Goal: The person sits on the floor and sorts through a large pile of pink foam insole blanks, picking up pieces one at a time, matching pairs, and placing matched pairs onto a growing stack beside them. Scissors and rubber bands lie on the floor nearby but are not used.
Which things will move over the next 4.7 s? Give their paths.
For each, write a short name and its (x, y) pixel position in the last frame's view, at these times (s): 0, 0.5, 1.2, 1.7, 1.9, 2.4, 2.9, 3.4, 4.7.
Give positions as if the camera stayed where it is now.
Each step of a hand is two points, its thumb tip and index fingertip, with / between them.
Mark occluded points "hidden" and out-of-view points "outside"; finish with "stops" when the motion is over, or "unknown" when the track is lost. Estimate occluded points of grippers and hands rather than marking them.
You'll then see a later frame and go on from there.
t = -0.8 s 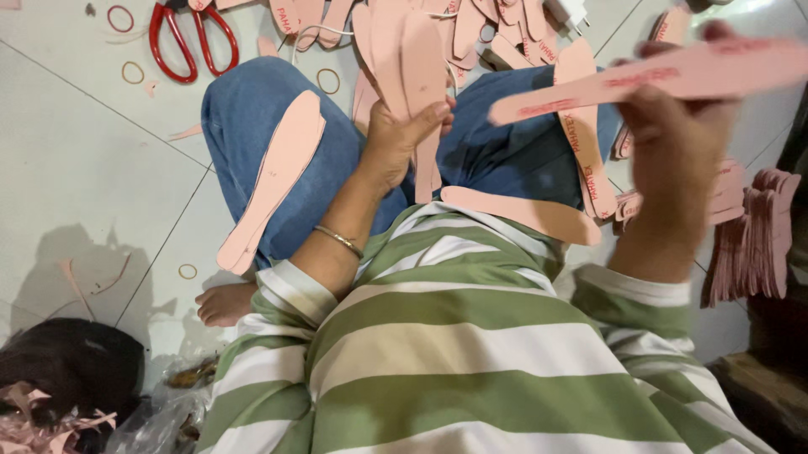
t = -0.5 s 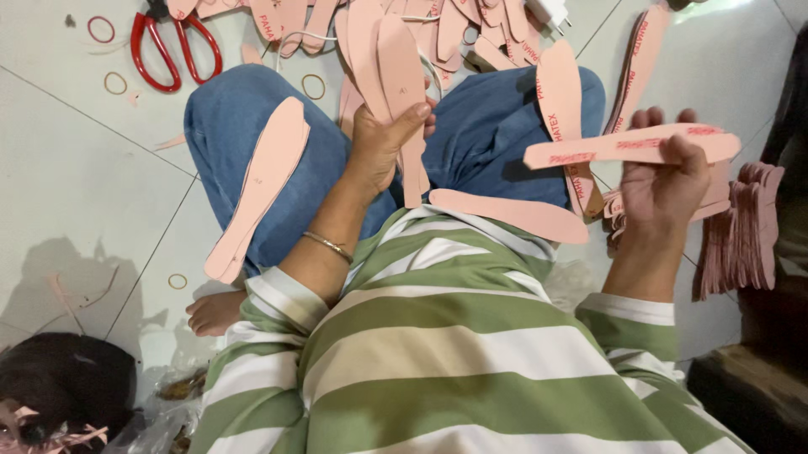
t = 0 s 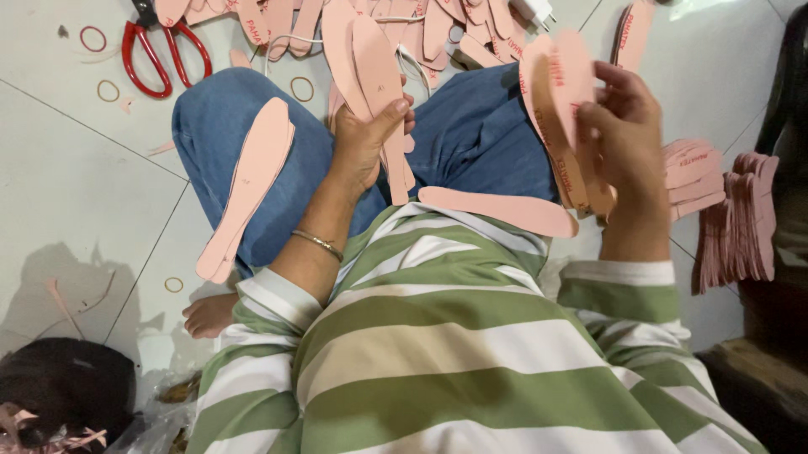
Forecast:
pink foam insole blank: (576, 116) (549, 113) (542, 116) (542, 116) (542, 116) (542, 116) (542, 116) hidden hidden
pink foam insole blank: (383, 101) (388, 103) (432, 101) (449, 146) (435, 117) (484, 124) (596, 87) (553, 111) (551, 116)
pink foam insole blank: (350, 78) (354, 76) (385, 92) (384, 99) (372, 94) (397, 122) (389, 96) (388, 98) (403, 98)
left hand: (403, 103)/(401, 82) (400, 103)/(406, 85) (418, 111)/(416, 87) (418, 104)/(417, 99) (412, 104)/(411, 98) (432, 170)/(439, 156) (412, 104)/(422, 86) (403, 97)/(415, 81) (413, 100)/(429, 85)
right hand: (582, 110)/(593, 70) (535, 144)/(565, 96) (459, 96)/(468, 61) (491, 164)/(492, 155) (497, 139)/(496, 132) (492, 138)/(476, 109) (589, 121)/(601, 82) (545, 137)/(576, 100) (425, 148)/(449, 79)

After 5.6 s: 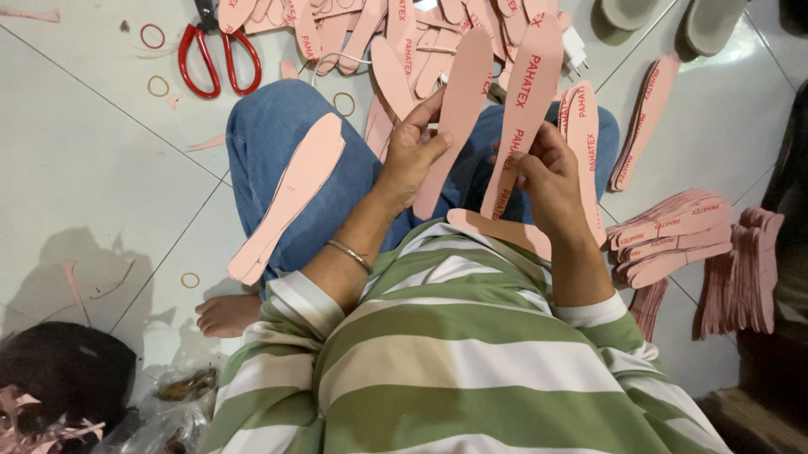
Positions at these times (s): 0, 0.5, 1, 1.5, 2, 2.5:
pink foam insole blank: (524, 113) (518, 118) (507, 123) (505, 125) (482, 134) (464, 114)
pink foam insole blank: (456, 120) (449, 119) (437, 129) (434, 129) (458, 128) (487, 148)
left hand: (452, 138)/(450, 90) (436, 119)/(447, 92) (431, 107)/(450, 106) (423, 107)/(440, 105) (447, 124)/(468, 111) (461, 137)/(456, 95)
right hand: (515, 156)/(515, 126) (511, 157)/(510, 127) (500, 162)/(502, 128) (499, 158)/(503, 126) (463, 162)/(471, 135) (471, 168)/(482, 135)

